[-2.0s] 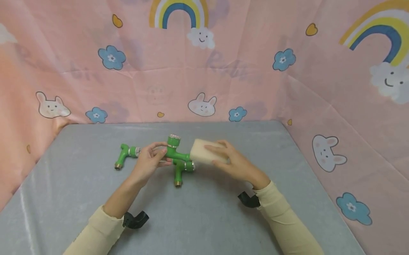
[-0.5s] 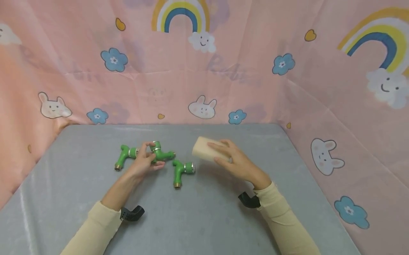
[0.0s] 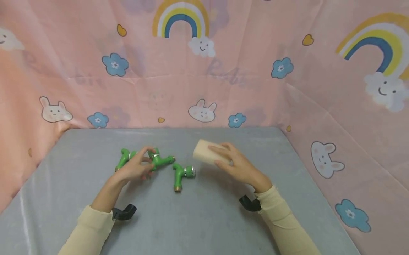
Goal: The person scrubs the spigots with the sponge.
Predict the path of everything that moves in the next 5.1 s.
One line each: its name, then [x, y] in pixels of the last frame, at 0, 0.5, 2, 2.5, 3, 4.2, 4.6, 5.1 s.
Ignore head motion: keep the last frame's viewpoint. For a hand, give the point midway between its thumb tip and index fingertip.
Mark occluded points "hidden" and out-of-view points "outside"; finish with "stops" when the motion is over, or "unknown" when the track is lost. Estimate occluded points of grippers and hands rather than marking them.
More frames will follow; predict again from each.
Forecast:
beige sponge: [210, 154] [210, 154] [208, 155] [208, 155] [207, 156] [206, 150] [200, 152] [197, 154]
green spigot: [125, 157] [125, 157] [125, 157] [126, 158] [127, 157] [158, 143] [175, 151] [179, 152]
left hand: [162, 158] [161, 162] [137, 147] [130, 155] [131, 156] [160, 143] [179, 152] [185, 157]
right hand: [218, 153] [217, 155] [216, 156] [216, 156] [215, 157] [213, 153] [208, 156] [205, 159]

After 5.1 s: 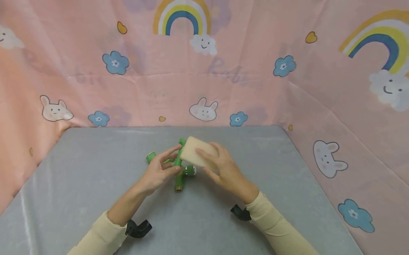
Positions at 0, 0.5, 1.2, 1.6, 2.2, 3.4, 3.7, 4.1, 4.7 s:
beige sponge: [199, 153] [209, 146] [213, 145] [212, 152] [207, 147] [216, 148] [201, 156] [212, 149] [194, 159]
green spigot: [180, 152] [186, 154] [190, 156] [186, 152] [186, 159] [182, 159] [179, 160] [179, 156] [175, 158]
left hand: [187, 156] [187, 157] [190, 159] [187, 156] [188, 160] [183, 158] [184, 158] [178, 153] [184, 155]
right hand: [207, 158] [217, 150] [221, 148] [220, 153] [216, 152] [223, 153] [210, 159] [220, 151] [203, 162]

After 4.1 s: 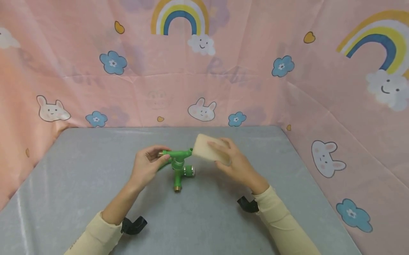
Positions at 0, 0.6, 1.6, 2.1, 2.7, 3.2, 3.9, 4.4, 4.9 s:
beige sponge: [211, 149] [192, 159] [190, 162] [200, 154] [196, 153] [199, 149] [201, 159] [194, 160] [205, 155]
green spigot: [178, 157] [173, 158] [174, 173] [177, 154] [178, 161] [182, 155] [177, 150] [174, 159] [175, 159]
left hand: [177, 153] [182, 156] [179, 152] [182, 153] [186, 161] [184, 158] [175, 149] [180, 155] [179, 156]
right hand: [218, 151] [201, 163] [199, 165] [208, 158] [204, 157] [211, 149] [208, 158] [203, 164] [212, 160]

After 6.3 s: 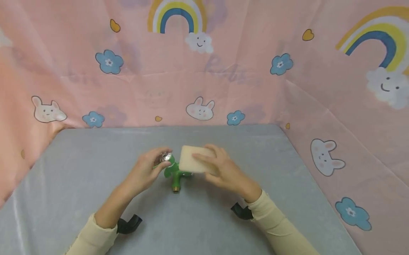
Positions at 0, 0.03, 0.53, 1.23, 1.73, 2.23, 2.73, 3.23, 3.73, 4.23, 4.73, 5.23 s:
beige sponge: [197, 159] [198, 159] [195, 157] [204, 145] [208, 141] [204, 148] [201, 153] [202, 159] [196, 151] [200, 151] [195, 152] [204, 151]
green spigot: [171, 165] [171, 165] [172, 168] [174, 158] [172, 156] [176, 161] [173, 161] stops
left hand: [178, 157] [178, 157] [179, 154] [172, 146] [172, 145] [176, 154] [179, 154] [181, 155] [184, 156] [181, 153] [185, 157] [180, 164]
right hand: [207, 162] [208, 162] [207, 160] [214, 147] [217, 144] [213, 148] [211, 156] [210, 161] [206, 157] [208, 157] [206, 157] [212, 155]

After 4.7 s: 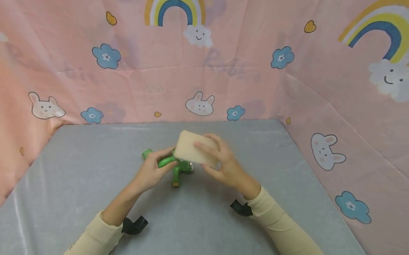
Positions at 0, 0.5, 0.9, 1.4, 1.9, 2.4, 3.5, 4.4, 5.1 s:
beige sponge: [194, 148] [203, 146] [191, 158] [194, 155] [204, 149] [193, 154] [195, 154] [200, 151] [196, 153]
left hand: [184, 153] [180, 160] [186, 164] [184, 163] [179, 157] [179, 156] [176, 152] [174, 151] [183, 162]
right hand: [206, 153] [212, 151] [200, 161] [203, 160] [212, 153] [203, 159] [205, 158] [208, 156] [206, 153]

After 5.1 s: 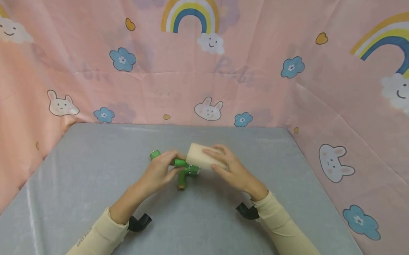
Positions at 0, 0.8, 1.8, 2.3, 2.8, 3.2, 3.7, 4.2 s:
beige sponge: [204, 157] [205, 157] [204, 155] [207, 147] [204, 151] [204, 148] [210, 147] [199, 150]
green spigot: [181, 164] [182, 163] [182, 159] [176, 153] [178, 157] [176, 155] [176, 156] [184, 161]
left hand: [191, 165] [190, 165] [186, 161] [181, 151] [184, 152] [182, 148] [185, 151] [188, 154]
right hand: [214, 157] [214, 155] [215, 153] [219, 148] [213, 154] [215, 154] [220, 153] [210, 154]

